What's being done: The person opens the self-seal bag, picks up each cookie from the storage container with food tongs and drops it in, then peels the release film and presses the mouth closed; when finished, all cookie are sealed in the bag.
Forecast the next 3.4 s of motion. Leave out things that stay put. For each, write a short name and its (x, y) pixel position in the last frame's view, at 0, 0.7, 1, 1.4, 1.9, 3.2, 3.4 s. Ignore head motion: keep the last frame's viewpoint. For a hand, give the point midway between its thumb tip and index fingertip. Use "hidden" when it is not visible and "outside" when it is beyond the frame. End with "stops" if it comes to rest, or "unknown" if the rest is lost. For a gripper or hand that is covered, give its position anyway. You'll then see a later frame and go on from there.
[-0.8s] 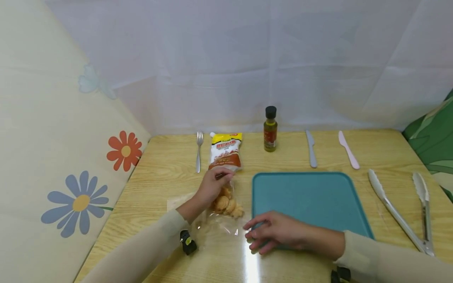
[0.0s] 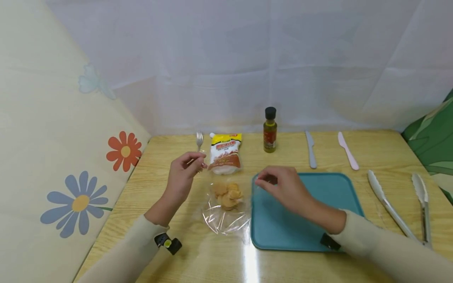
clear self-seal bag with cookies: (226, 197) (220, 189) stops
left hand: (191, 157) (165, 155) (165, 157) (166, 155) (168, 154) (173, 156) (181, 155)
right hand: (240, 182) (233, 158) (235, 154) (238, 150) (238, 144) (237, 151) (236, 150)

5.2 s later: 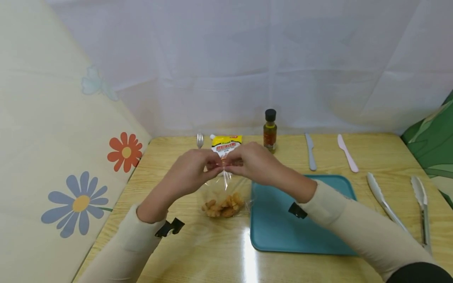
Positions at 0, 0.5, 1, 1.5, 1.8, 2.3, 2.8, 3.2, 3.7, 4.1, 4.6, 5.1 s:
clear self-seal bag with cookies: (224, 190) (223, 190) (222, 191) (218, 194) (213, 212) (210, 230) (218, 216) (218, 215) (218, 215) (217, 215) (217, 214) hidden
left hand: (209, 170) (199, 170) (180, 170) (167, 179) (155, 196) (162, 192) (181, 175) (184, 171) (203, 197) (204, 200) unknown
right hand: (210, 169) (219, 168) (227, 165) (230, 172) (225, 192) (220, 185) (229, 170) (231, 166) (214, 203) stops

